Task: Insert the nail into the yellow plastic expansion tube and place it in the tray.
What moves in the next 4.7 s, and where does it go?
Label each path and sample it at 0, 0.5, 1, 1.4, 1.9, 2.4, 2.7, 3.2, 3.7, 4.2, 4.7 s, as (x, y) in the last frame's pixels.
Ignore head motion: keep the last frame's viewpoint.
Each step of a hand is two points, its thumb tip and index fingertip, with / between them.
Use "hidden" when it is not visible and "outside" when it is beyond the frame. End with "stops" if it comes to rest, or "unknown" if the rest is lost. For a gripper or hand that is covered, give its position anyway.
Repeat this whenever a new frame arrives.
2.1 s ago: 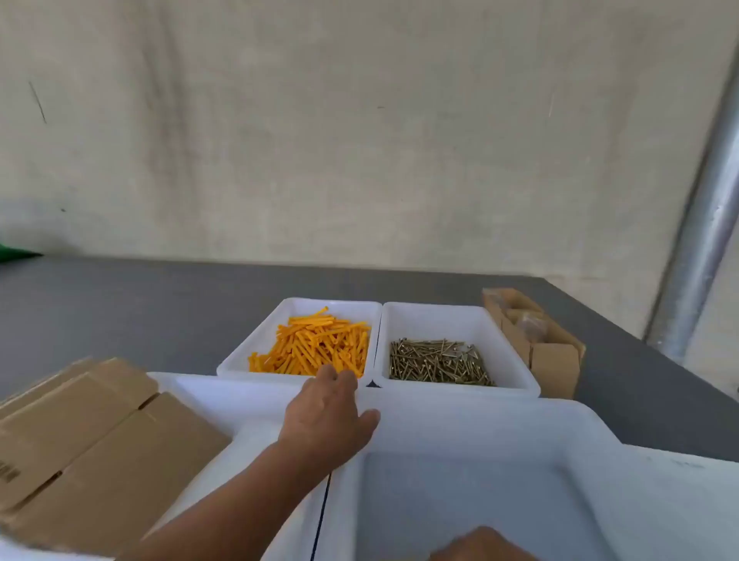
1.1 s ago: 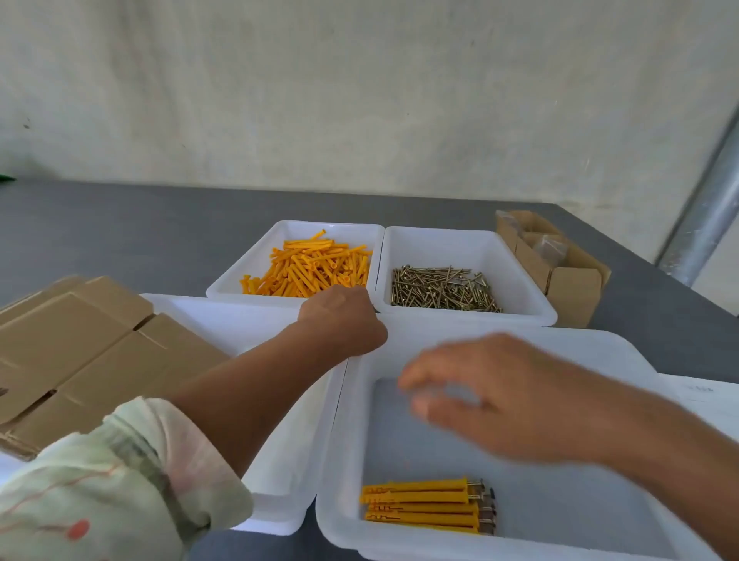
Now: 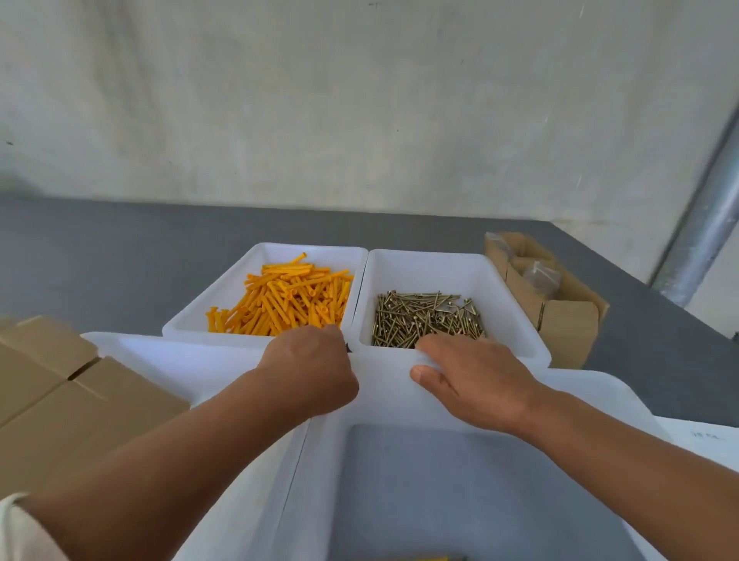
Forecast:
left hand: (343, 356)/(334, 336) (349, 358)/(340, 341) (347, 358)/(341, 343) (349, 354)/(340, 329) (347, 354)/(337, 327) (335, 292)/(305, 316) (308, 260)/(284, 256) (334, 270)/(313, 262) (329, 291)/(313, 284) (327, 332)/(316, 317) (307, 314)/(310, 305)
right hand: (412, 362)/(420, 356) (412, 360)/(418, 356) (414, 360)/(421, 357) (414, 360)/(420, 357) (441, 317)/(463, 341) (439, 344)/(446, 349) (434, 348)/(435, 341) (438, 345)/(437, 339) (439, 346)/(435, 344) (448, 348)/(441, 352) (440, 333)/(442, 343)

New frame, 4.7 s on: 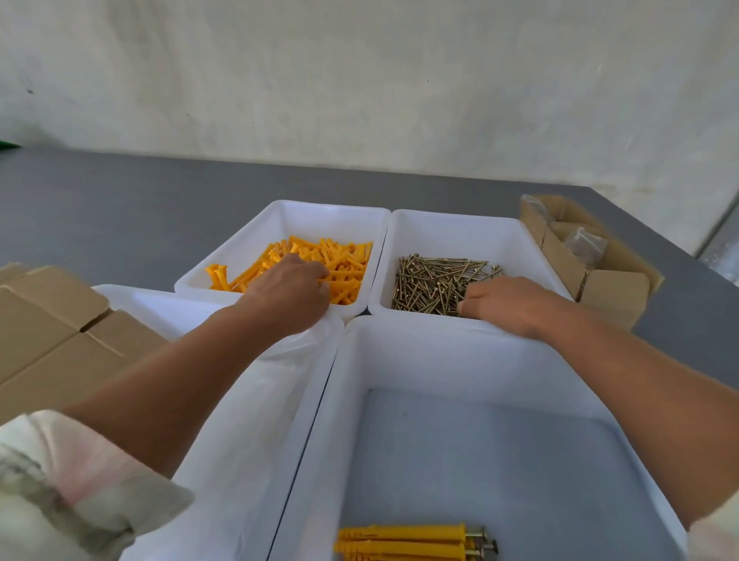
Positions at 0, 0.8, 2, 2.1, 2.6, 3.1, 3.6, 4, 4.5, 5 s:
yellow plastic expansion tube: hidden (311, 277) (447, 300) (444, 312) (446, 339) (443, 339) (447, 344) (449, 355) (439, 443) (411, 508)
brass-colored nail: hidden hidden hidden hidden (496, 288) (510, 287) (503, 301) hidden hidden hidden
left hand: (325, 275)/(328, 266) (289, 274)/(311, 260) (442, 328)/(448, 337) (437, 338)/(444, 342) (430, 347)/(438, 353) (429, 344)/(434, 347) (432, 347)/(435, 351) (428, 356)/(436, 357) (401, 427)/(413, 426) (389, 484)/(402, 475)
right hand: (466, 301)/(467, 312) (448, 303)/(470, 328) (476, 293)/(472, 300) (486, 284)/(477, 285) (542, 265)/(534, 254) (556, 254)/(546, 245) (529, 275)/(513, 268) (491, 321)/(471, 323) (493, 436)/(470, 441) (471, 503)/(456, 503)

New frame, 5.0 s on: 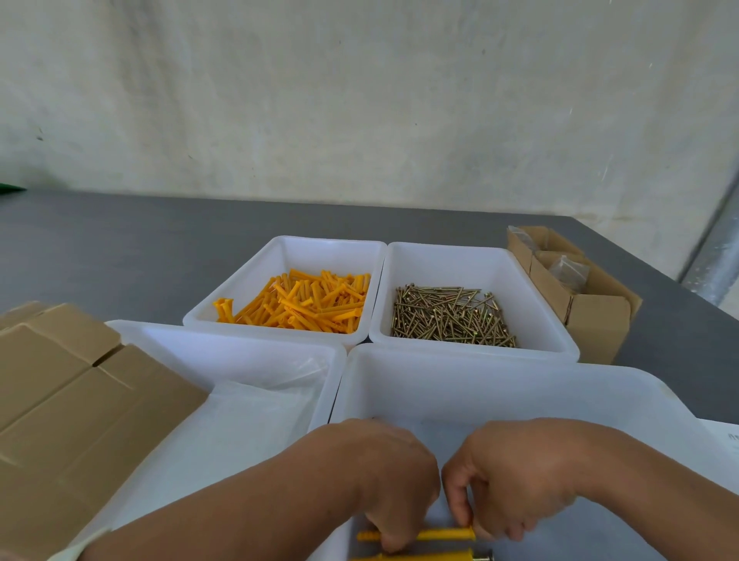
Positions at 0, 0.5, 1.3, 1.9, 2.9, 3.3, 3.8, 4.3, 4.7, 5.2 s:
yellow plastic expansion tube: hidden hidden hidden hidden (411, 318) (418, 386) (414, 383) (411, 388) (415, 386) (422, 491)
brass-colored nail: hidden hidden hidden hidden (481, 284) (479, 290) (467, 299) (452, 331) hidden hidden
left hand: (395, 510)/(407, 502) (443, 486)/(430, 479) (343, 320)/(357, 279) (342, 312)/(354, 291) (390, 260)/(374, 261) (440, 330)/(429, 316) (453, 343)/(439, 315) (458, 351)/(437, 303) (461, 363)/(438, 305) (338, 293)/(318, 284)
right hand: (476, 527)/(462, 528) (461, 476)/(449, 478) (485, 328)/(465, 307) (491, 329)/(462, 330) (480, 275)/(471, 260) (478, 272)/(491, 242) (464, 280)/(477, 255) (451, 310)/(444, 313) (440, 371)/(440, 368) (473, 478)/(459, 478)

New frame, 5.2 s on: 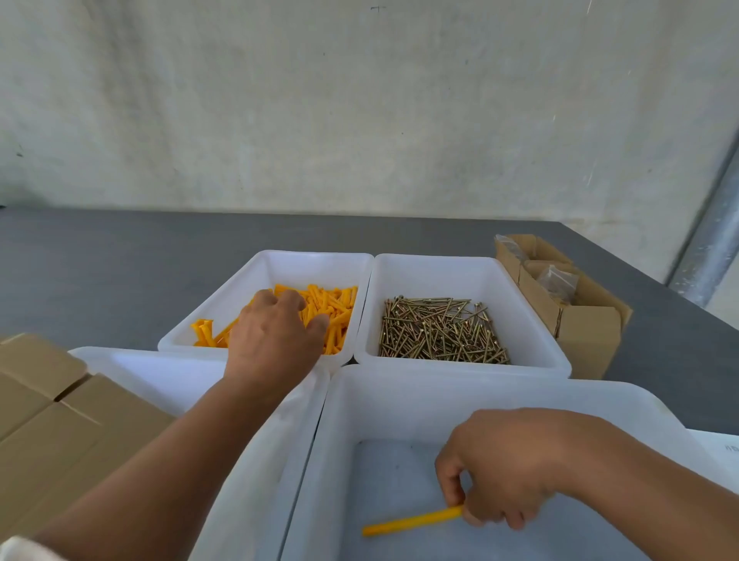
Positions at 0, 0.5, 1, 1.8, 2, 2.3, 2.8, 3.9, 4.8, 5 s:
yellow plastic expansion tube: (413, 522) (410, 539) stops
yellow plastic expansion tube: hidden hidden hidden hidden hidden hidden (320, 319) (385, 329) (381, 414) (409, 468)
brass-colored nail: hidden hidden hidden hidden hidden hidden (478, 300) (417, 330) hidden hidden
left hand: (321, 311)/(300, 302) (323, 327)/(296, 331) (292, 337)/(302, 325) (286, 336)/(301, 308) (293, 331)/(291, 303) (316, 324)/(299, 308) (333, 326)/(327, 311) (395, 336)/(398, 328) (415, 364)/(414, 335) (353, 308)/(355, 319)
right hand: (465, 509)/(451, 508) (462, 535)/(456, 531) (453, 299)/(460, 336) (448, 349)/(467, 374) (451, 352)/(464, 375) (450, 348)/(454, 352) (463, 315)/(463, 288) (437, 323)/(411, 321) (412, 410)/(424, 408) (441, 459)/(445, 461)

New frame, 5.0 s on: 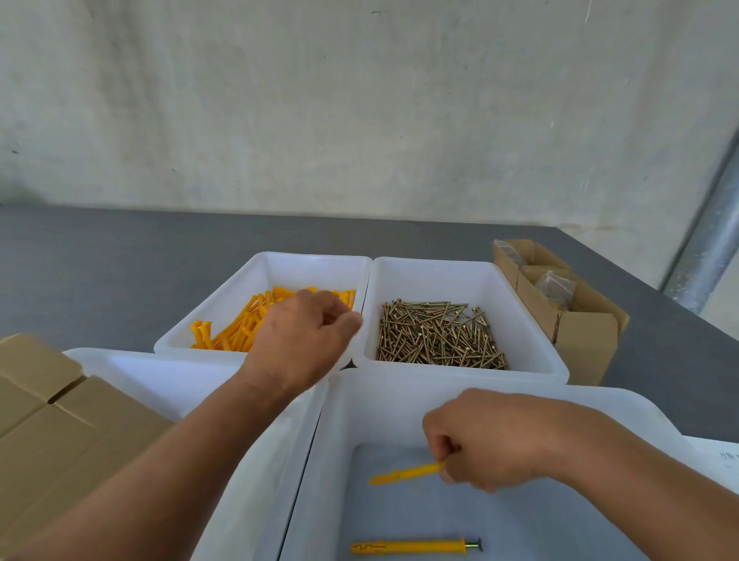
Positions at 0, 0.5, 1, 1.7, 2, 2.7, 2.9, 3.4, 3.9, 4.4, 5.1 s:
yellow plastic expansion tube: (408, 473) (405, 518) (414, 529) stops
yellow plastic expansion tube: hidden hidden hidden hidden (342, 310) (371, 339) (375, 334) (397, 378) (404, 393) (402, 399) (410, 469)
brass-colored nail: hidden hidden hidden hidden hidden (413, 302) (394, 326) (447, 297) (454, 304) (438, 349) (454, 439)
left hand: (352, 312)/(354, 323) (326, 324)/(313, 350) (333, 329)/(309, 362) (300, 315)/(319, 290) (329, 305)/(341, 282) (374, 318)/(381, 330) (377, 314)/(391, 318) (409, 361)/(421, 358) (420, 379)/(433, 376) (419, 383)/(426, 382) (357, 328)/(370, 330)
right hand: (440, 465)/(443, 467) (436, 523)/(435, 507) (436, 322)/(456, 364) (439, 353)/(457, 379) (447, 358)/(468, 368) (434, 326)/(433, 306) (416, 356)/(400, 319) (430, 331)/(445, 243) (433, 313)/(465, 253) (433, 333)/(431, 333) (447, 453)/(436, 453)

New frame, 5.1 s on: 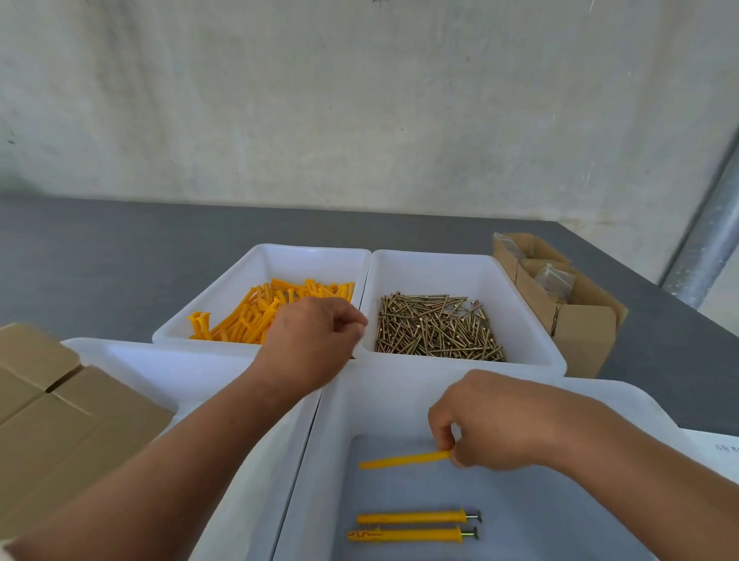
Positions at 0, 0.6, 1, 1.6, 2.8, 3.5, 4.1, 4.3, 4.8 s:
yellow plastic expansion tube: (408, 459) (404, 507) stops
brass-colored nail: (452, 430) (464, 506) stops
yellow plastic expansion tube: hidden hidden hidden hidden (381, 340) (405, 388) (402, 391) (400, 399) (395, 438)
brass-colored nail: hidden hidden hidden hidden (398, 321) (461, 291) (443, 323) (441, 356) hidden
left hand: (356, 319)/(368, 322) (341, 321)/(317, 356) (335, 321)/(310, 356) (304, 325)/(300, 348) (379, 308)/(391, 313) (420, 363)/(434, 354) (419, 367)/(435, 361) (422, 380)/(429, 375) (387, 336)/(388, 338)
right hand: (444, 444)/(433, 443) (435, 475)/(438, 476) (450, 323)/(474, 362) (450, 348)/(453, 375) (418, 339)/(401, 311) (445, 283)/(475, 236) (439, 303)/(440, 295) (437, 342)/(431, 345) (431, 436)/(430, 435)

